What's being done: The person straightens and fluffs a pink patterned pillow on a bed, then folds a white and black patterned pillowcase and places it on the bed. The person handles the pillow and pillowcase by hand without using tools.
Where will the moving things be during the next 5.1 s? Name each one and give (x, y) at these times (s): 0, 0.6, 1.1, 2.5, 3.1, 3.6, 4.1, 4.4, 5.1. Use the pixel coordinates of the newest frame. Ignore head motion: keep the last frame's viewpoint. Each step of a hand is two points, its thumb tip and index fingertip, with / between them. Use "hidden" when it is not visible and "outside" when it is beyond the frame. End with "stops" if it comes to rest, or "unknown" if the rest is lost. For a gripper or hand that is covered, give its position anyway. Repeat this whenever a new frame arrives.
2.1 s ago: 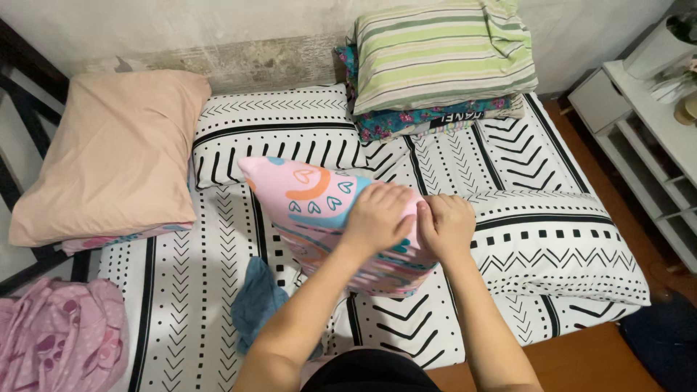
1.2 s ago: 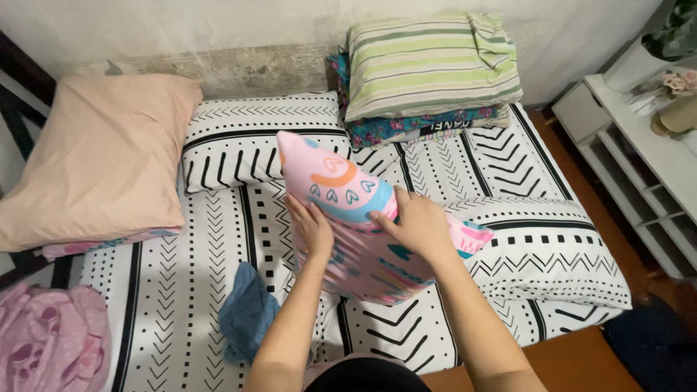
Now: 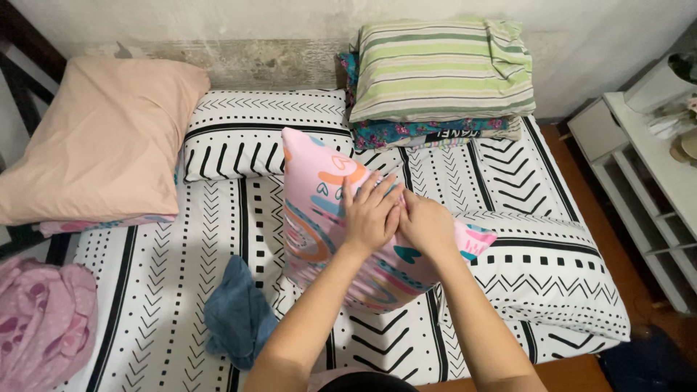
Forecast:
pink rainbow-patterned pillow: (365, 229) (374, 226) (371, 230) (327, 210) (335, 203) (345, 205) (347, 210) (358, 212) (355, 216)
left hand: (387, 202)/(381, 177) (381, 221)/(361, 197) (389, 206)/(385, 184) (303, 170)/(292, 177) (307, 174)/(297, 171) (344, 191)/(339, 163) (374, 218)/(375, 193) (326, 190)/(296, 172) (336, 203)/(313, 187)
right hand: (398, 199)/(403, 189) (408, 197)/(410, 188) (399, 204)/(400, 193) (345, 197)/(351, 174) (344, 166)/(359, 155) (383, 162)/(398, 167) (390, 193)/(405, 192) (401, 200)/(414, 200) (391, 207)/(404, 208)

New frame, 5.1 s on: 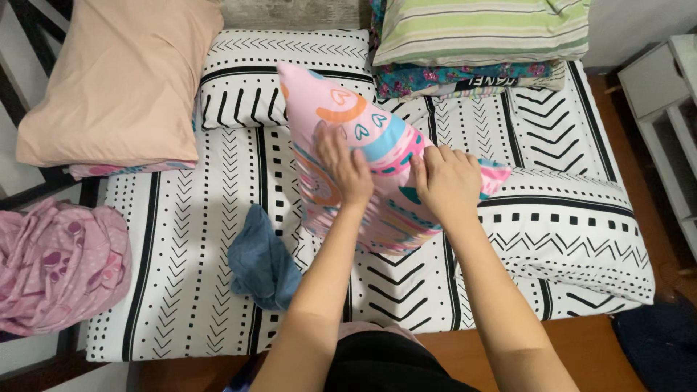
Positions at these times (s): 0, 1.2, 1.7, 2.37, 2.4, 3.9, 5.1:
pink rainbow-patterned pillow: (376, 166) (374, 161) (383, 163) (385, 152) (383, 151) (372, 141) (368, 146)
left hand: (357, 152)/(334, 133) (329, 144)/(302, 141) (381, 146)/(351, 117) (365, 107)/(345, 114) (364, 106)/(344, 114) (407, 157)/(431, 138) (373, 192)/(389, 170)
right hand: (415, 157)/(429, 159) (407, 164)/(423, 163) (434, 130)/(439, 113) (376, 145)/(386, 130) (371, 150)/(379, 131) (448, 107)/(450, 122) (446, 111)/(447, 118)

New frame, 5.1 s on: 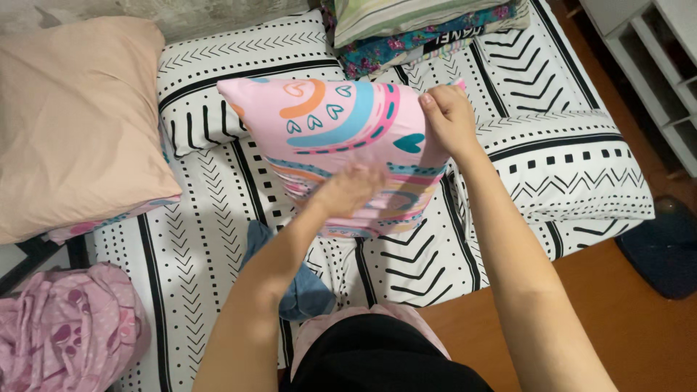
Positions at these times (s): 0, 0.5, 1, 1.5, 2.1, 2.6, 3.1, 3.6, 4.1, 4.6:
pink rainbow-patterned pillow: (351, 150) (360, 153) (360, 156) (378, 167) (383, 167) (388, 171) (388, 171) (387, 168) (362, 172) (354, 165)
left hand: (367, 192)/(378, 167) (320, 133)/(283, 119) (320, 106)/(295, 87) (314, 109)/(285, 92) (392, 144)/(375, 118) (397, 140)/(389, 114) (369, 109)/(358, 88) (361, 111)/(346, 110) (317, 138)/(303, 152) (311, 131)/(298, 148)
right hand: (425, 99)/(427, 104) (428, 119)/(434, 121) (423, 132)/(435, 129) (405, 161)/(437, 135) (412, 158)/(401, 131) (418, 159)/(408, 132) (418, 161)/(409, 134) (431, 147)/(425, 120) (416, 120)/(424, 95) (414, 128)/(420, 103)

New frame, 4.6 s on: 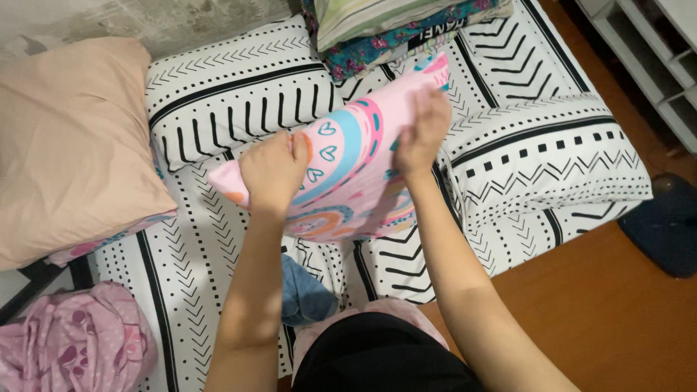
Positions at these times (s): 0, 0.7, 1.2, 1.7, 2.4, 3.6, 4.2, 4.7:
pink rainbow-patterned pillow: (346, 163) (322, 156) (317, 157) (317, 156) (326, 156) (311, 166) (308, 163) (324, 159)
left hand: (301, 132)/(290, 150) (281, 124)/(263, 113) (364, 157)/(377, 130) (376, 160)/(387, 132) (362, 180)/(383, 162) (318, 111)/(293, 123) (298, 113)/(278, 125) (319, 115)/(302, 114)
right hand: (404, 123)/(409, 98) (380, 101)/(375, 95) (382, 99)/(374, 96) (385, 100)/(380, 101) (394, 103)/(387, 102) (339, 147)/(339, 117) (379, 108)/(389, 87) (421, 118)/(402, 115)

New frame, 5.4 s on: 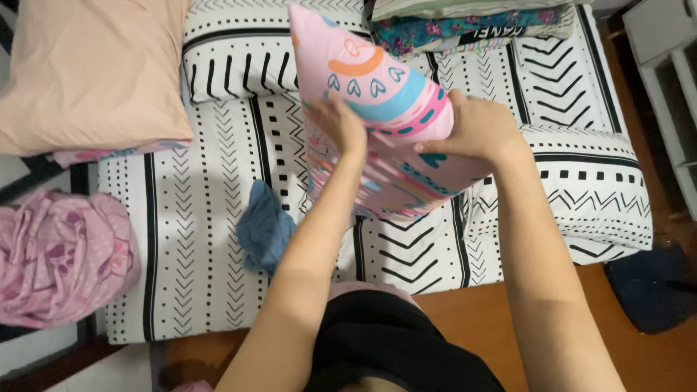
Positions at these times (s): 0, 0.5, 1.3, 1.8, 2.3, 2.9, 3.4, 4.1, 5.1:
pink rainbow-patterned pillow: (381, 122) (384, 132) (386, 134) (384, 136) (382, 130) (373, 128) (376, 130) (366, 131) (367, 116)
left hand: (338, 90)/(307, 87) (328, 113)/(310, 111) (344, 86)/(319, 65) (371, 101)/(341, 86) (347, 132)/(326, 132) (319, 133)/(295, 129) (307, 98)/(291, 94) (354, 56)/(336, 44) (341, 68)/(322, 83)
right hand: (420, 154)/(454, 106) (431, 148)/(454, 93) (444, 133)/(455, 90) (435, 124)/(442, 87) (431, 116)/(435, 92) (428, 119)/(432, 90) (426, 124)/(432, 95) (413, 138)/(425, 91) (408, 103)/(429, 78)

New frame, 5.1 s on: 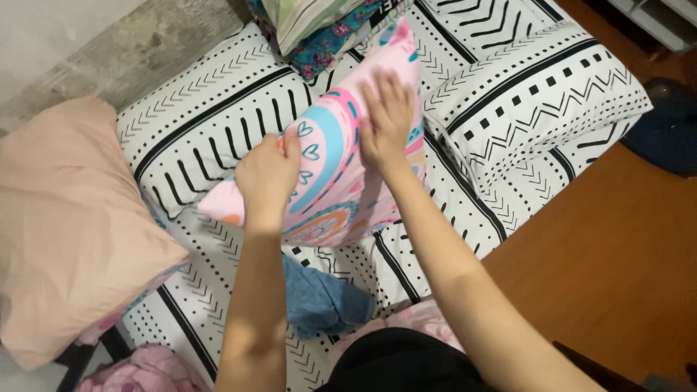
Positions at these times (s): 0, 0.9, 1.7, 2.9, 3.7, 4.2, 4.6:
pink rainbow-patterned pillow: (338, 158) (335, 148) (337, 156) (353, 160) (365, 160) (379, 154) (365, 156)
left hand: (293, 134)/(282, 153) (288, 134)/(276, 158) (293, 143)/(280, 168) (405, 173)/(424, 148) (419, 175)/(447, 160) (386, 169)/(351, 187) (346, 188)/(328, 200)
right hand: (365, 124)/(373, 94) (409, 124)/(409, 111) (415, 119)/(401, 121) (418, 85)/(411, 92) (446, 71)/(434, 80) (454, 78)/(419, 77) (415, 149)/(374, 92)

